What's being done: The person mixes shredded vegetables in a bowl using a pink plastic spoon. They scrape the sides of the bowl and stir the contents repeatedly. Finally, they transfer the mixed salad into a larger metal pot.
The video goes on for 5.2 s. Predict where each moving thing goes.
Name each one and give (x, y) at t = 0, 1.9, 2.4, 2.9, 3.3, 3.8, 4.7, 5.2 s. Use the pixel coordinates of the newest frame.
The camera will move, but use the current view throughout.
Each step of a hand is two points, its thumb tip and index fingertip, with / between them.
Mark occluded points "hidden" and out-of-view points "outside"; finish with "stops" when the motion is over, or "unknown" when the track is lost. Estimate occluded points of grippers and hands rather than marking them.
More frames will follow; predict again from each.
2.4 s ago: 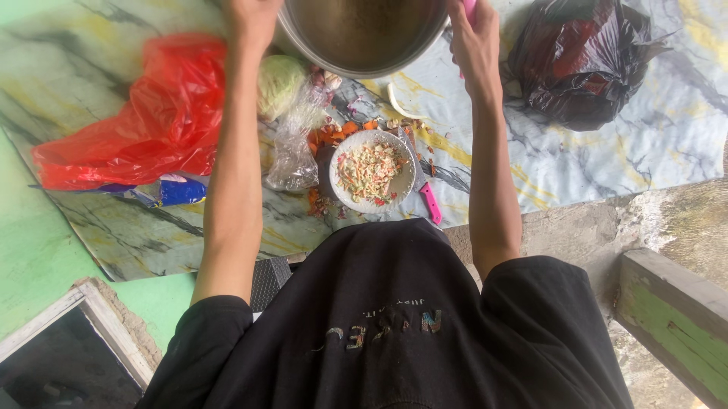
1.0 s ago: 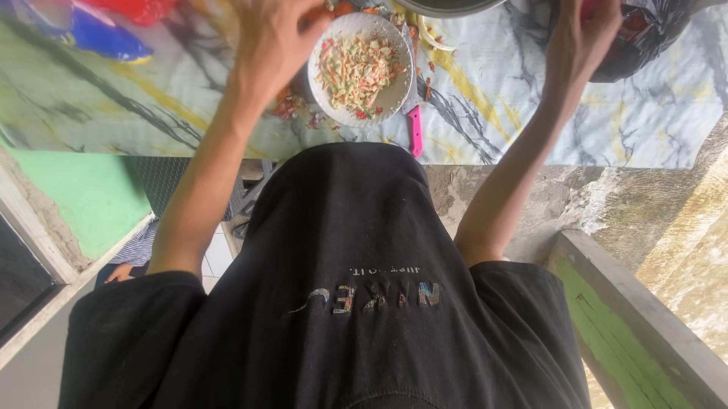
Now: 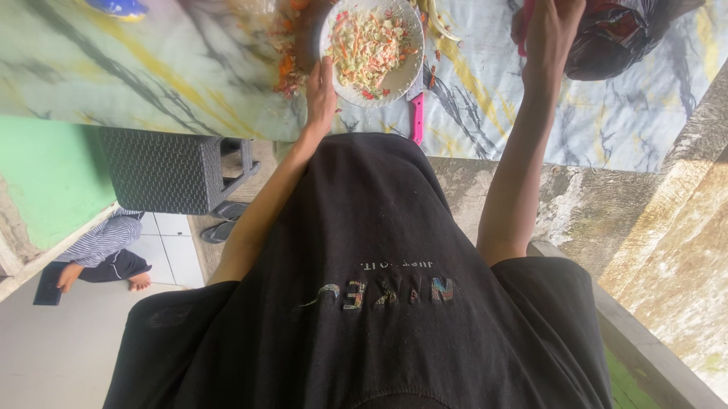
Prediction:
white bowl of shredded vegetables: (372, 50) (326, 1) outside outside outside outside outside outside
pink plastic spoon: (524, 25) hidden hidden hidden outside hidden hidden outside
left hand: (326, 60)/(334, 59) (247, 5)/outside outside outside outside outside outside outside

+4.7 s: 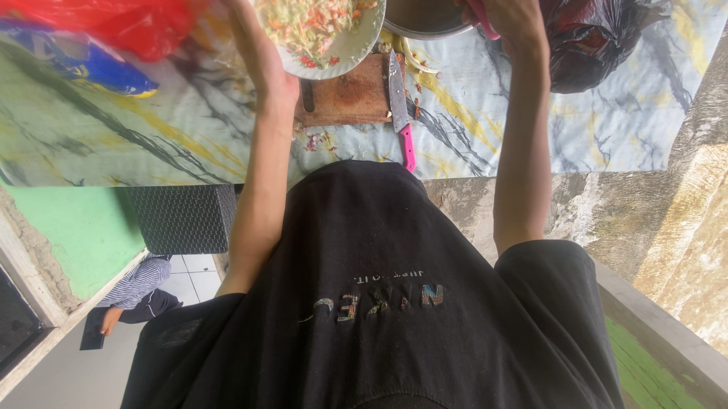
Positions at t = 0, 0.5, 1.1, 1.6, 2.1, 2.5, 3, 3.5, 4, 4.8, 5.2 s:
white bowl of shredded vegetables: (316, 17) (351, 16) (338, 21) (330, 20) (346, 15) (373, 14) (346, 21) (324, 22) (327, 14) (355, 11) (343, 14)
pink plastic spoon: hidden (453, 13) hidden hidden (490, 4) (474, 6) (457, 6) (448, 5) outside outside outside
left hand: (237, 6)/outside outside (260, 7)/outside (251, 11)/outside outside outside (266, 6)/outside (242, 14)/outside (246, 3)/outside outside (264, 2)/outside

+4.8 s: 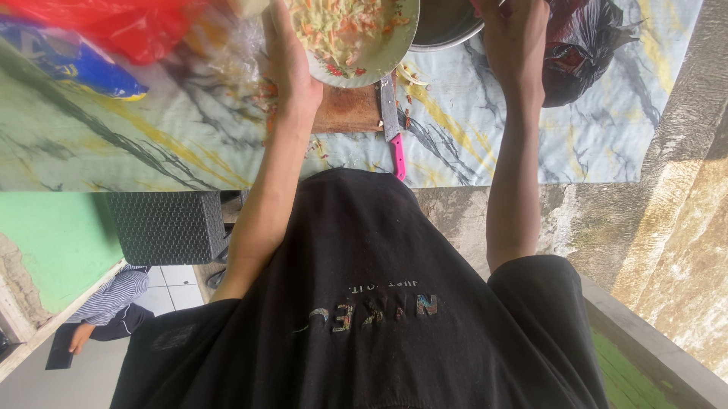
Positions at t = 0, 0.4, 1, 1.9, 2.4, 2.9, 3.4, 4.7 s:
white bowl of shredded vegetables: (353, 25) (340, 28) (332, 26) (340, 33) (334, 35) (329, 37) (352, 45) (336, 40)
pink plastic spoon: (480, 8) (472, 12) (462, 16) (481, 12) (432, 3) (458, 12) (467, 29) (445, 14)
left hand: (276, 5)/(294, 0) (264, 12)/(279, 1) (257, 11)/(273, 1) (267, 20)/(284, 9) (260, 24)/(274, 12) (256, 27)/(272, 15) (279, 25)/(292, 13) (263, 29)/(280, 22)
right hand: outside/(484, 11) outside/(458, 5) outside/(458, 7) outside/(476, 7) outside/(441, 3) outside/(448, 5) (462, 8)/(457, 30) (445, 3)/(441, 11)

